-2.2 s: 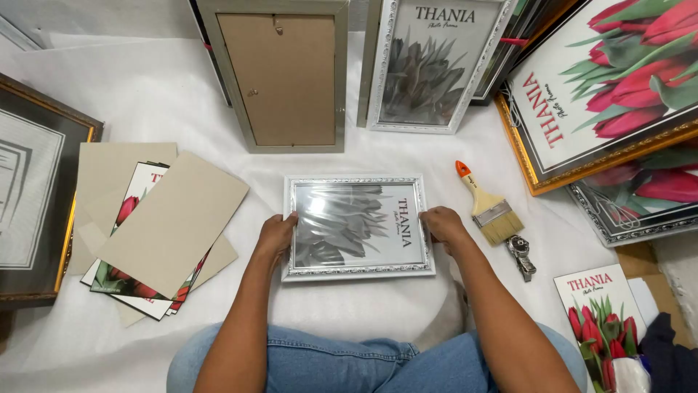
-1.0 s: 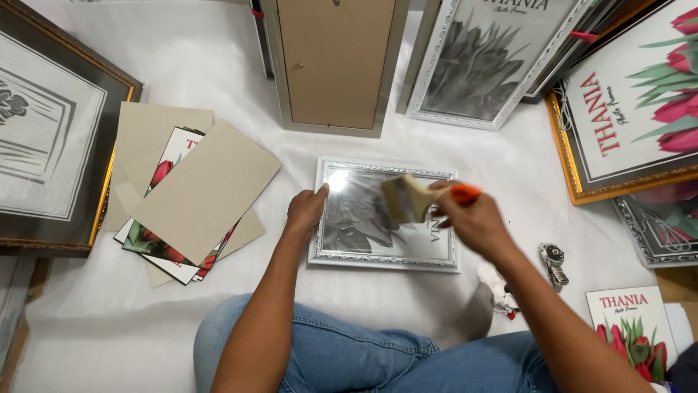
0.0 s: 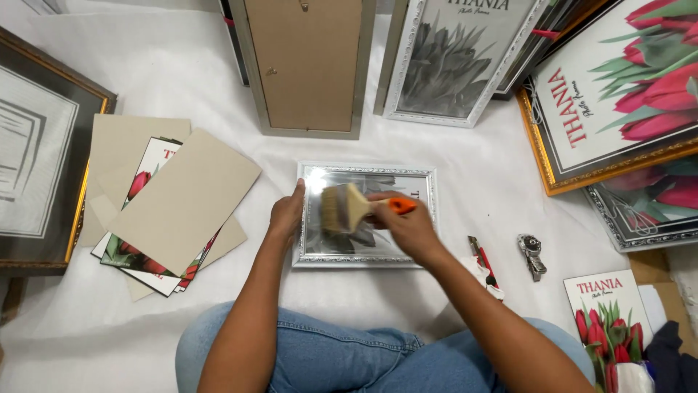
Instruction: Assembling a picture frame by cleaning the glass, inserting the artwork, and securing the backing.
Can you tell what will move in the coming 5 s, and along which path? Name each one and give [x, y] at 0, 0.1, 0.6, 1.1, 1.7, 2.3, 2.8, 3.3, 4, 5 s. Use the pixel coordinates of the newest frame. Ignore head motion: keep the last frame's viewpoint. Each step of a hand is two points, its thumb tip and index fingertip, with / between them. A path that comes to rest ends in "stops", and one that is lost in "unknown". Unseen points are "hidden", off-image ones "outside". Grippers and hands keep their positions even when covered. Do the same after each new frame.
silver picture frame: [366, 215] [365, 215] [365, 214] [370, 215] [368, 217] [368, 218] [371, 217] [375, 218] [384, 184] [368, 214]
paintbrush with orange-tipped handle: [360, 207] [342, 213] [440, 190] [392, 170] [430, 263] [383, 226] [505, 173] [500, 183] stops
left hand: [304, 181]/[303, 203] [301, 178]/[302, 202] [303, 178]/[301, 205] [311, 177]/[306, 206] [311, 182]/[303, 205] [315, 185]/[304, 202] [317, 185]/[301, 198] [316, 196]/[312, 199] [271, 163]/[308, 169] [311, 212]/[296, 200]
right hand: [373, 208]/[365, 196] [354, 216]/[353, 205] [451, 181]/[449, 181] [404, 157]/[404, 158] [439, 289]/[429, 270] [388, 205]/[381, 209] [471, 204]/[466, 191] [432, 202]/[444, 207] [508, 175]/[470, 164] [432, 219]/[437, 212]

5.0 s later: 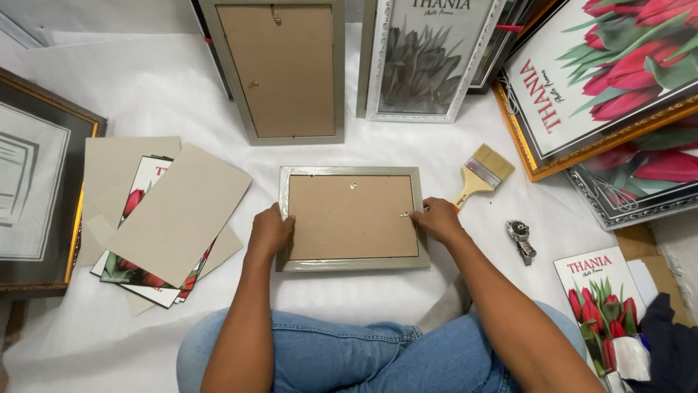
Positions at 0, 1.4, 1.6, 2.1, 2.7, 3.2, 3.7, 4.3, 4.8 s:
red utility knife: hidden [480, 226] [458, 197] [427, 188] [416, 214] [427, 269] [303, 215] [282, 251] [301, 273]
left hand: [296, 221]/[281, 211] [290, 222]/[277, 225] [290, 221]/[272, 221] [290, 223]/[272, 219] [288, 226]/[271, 220] [285, 226]/[271, 220] [279, 226]/[276, 222] [279, 222]/[279, 216] [287, 235]/[272, 214]
right hand: [414, 218]/[419, 210] [472, 226]/[476, 224] [452, 199]/[449, 192] [426, 199]/[428, 178] [418, 230]/[416, 216] [435, 281]/[435, 278] [313, 228]/[314, 209] [293, 267]/[296, 248] [331, 280]/[308, 272]

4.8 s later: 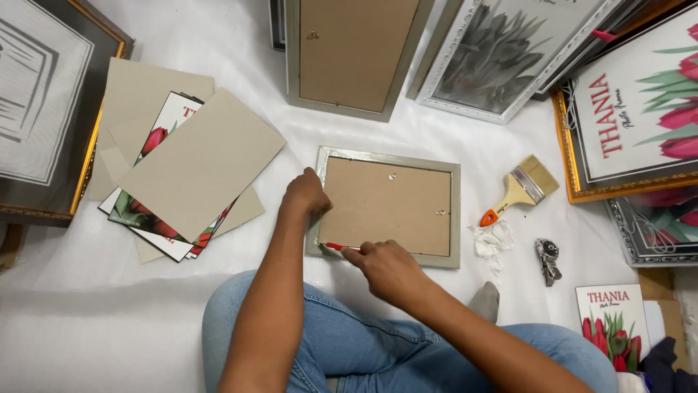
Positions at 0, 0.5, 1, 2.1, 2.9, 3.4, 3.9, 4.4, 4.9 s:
red utility knife: [345, 250] [448, 259] [504, 256] [517, 252] stops
left hand: [324, 207]/[309, 181] [328, 209]/[310, 179] [330, 210]/[313, 195] [329, 204]/[310, 200] [324, 206]/[310, 202] [327, 211]/[314, 205] stops
right hand: [371, 263]/[347, 250] [478, 266]/[447, 261] [534, 248]/[513, 248] [451, 217]/[454, 221] [452, 219]/[449, 226] stops

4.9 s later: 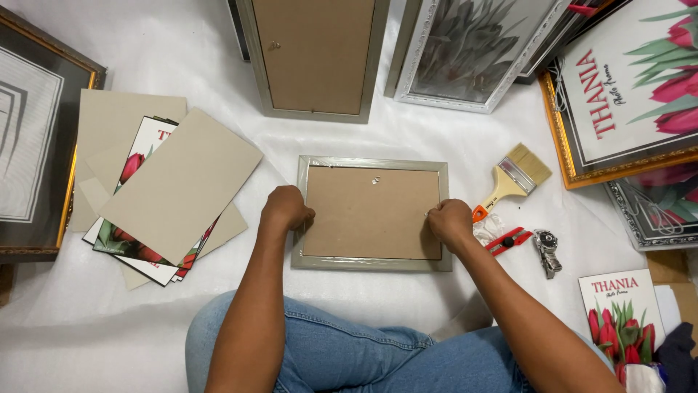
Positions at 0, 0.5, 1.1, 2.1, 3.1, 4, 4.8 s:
brown backing board: [372, 212] [372, 212] [374, 213] [372, 212] [377, 211] [389, 210] [377, 209]
left hand: [309, 217]/[299, 211] [310, 217]/[299, 212] [312, 218]/[298, 214] [309, 218]/[298, 210] [311, 219]/[297, 214] [312, 208]/[293, 206] [314, 168]/[318, 171]
right hand: [439, 215]/[434, 222] [438, 217]/[433, 223] [438, 213]/[440, 208] [439, 205]/[438, 197] [434, 196]/[441, 195] [450, 187]/[449, 186] [440, 186]/[438, 187]

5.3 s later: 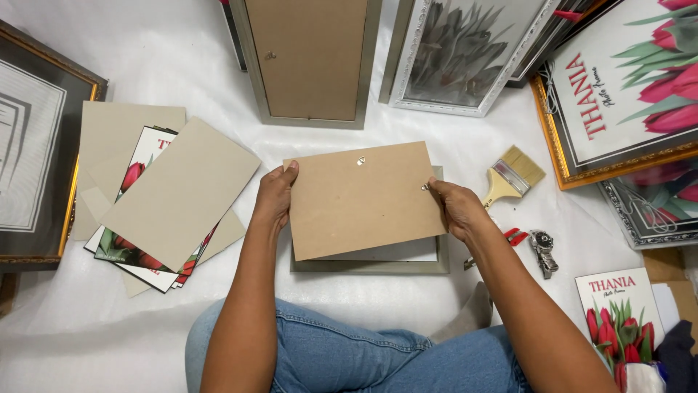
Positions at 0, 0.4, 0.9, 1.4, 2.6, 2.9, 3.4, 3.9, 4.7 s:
brown backing board: [364, 200] [363, 197] [362, 195] [363, 179] [451, 56] [448, 54] [452, 46] [449, 45] [444, 45]
left hand: [294, 164]/[301, 167] [292, 162]/[299, 164] [290, 161]/[297, 164] [286, 159]/[295, 161] [305, 153]/[305, 151] [306, 154]/[305, 151] [307, 155]/[306, 152] [306, 154]/[305, 152] [364, 231]/[354, 200]
right hand: [430, 180]/[431, 186] [432, 180]/[432, 185] [432, 180]/[431, 187] [431, 170]/[427, 181] [491, 73]/[488, 66] [486, 70]/[482, 65] [489, 62]/[486, 56] [483, 63]/[483, 58] [451, 214]/[448, 206]

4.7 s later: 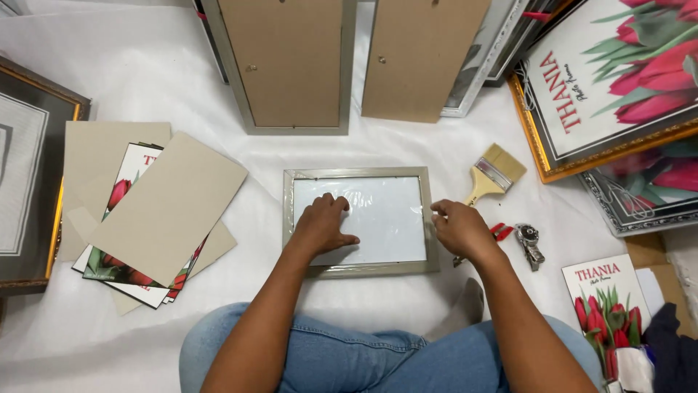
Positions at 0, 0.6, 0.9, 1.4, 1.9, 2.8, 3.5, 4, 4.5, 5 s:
clear plastic film: [360, 219] [360, 219] [360, 219] [360, 219] [360, 220] [359, 220] [387, 205] [386, 202] [391, 153] [389, 148]
left hand: [355, 240]/[345, 210] [410, 251]/[394, 235] [409, 245]/[395, 239] [407, 244]/[396, 242] [405, 238]/[397, 215] [359, 241]/[329, 225] [405, 216]/[393, 215] [393, 205]/[396, 219] [384, 155]/[382, 123] [359, 162]/[360, 159]
right hand: [438, 219]/[435, 212] [441, 207]/[439, 202] [442, 207]/[439, 202] [440, 206]/[438, 201] [440, 207]/[439, 203] [436, 210]/[435, 204] [437, 195]/[434, 190] [443, 190]/[438, 187] [442, 198]/[432, 194] [440, 196]/[431, 192]

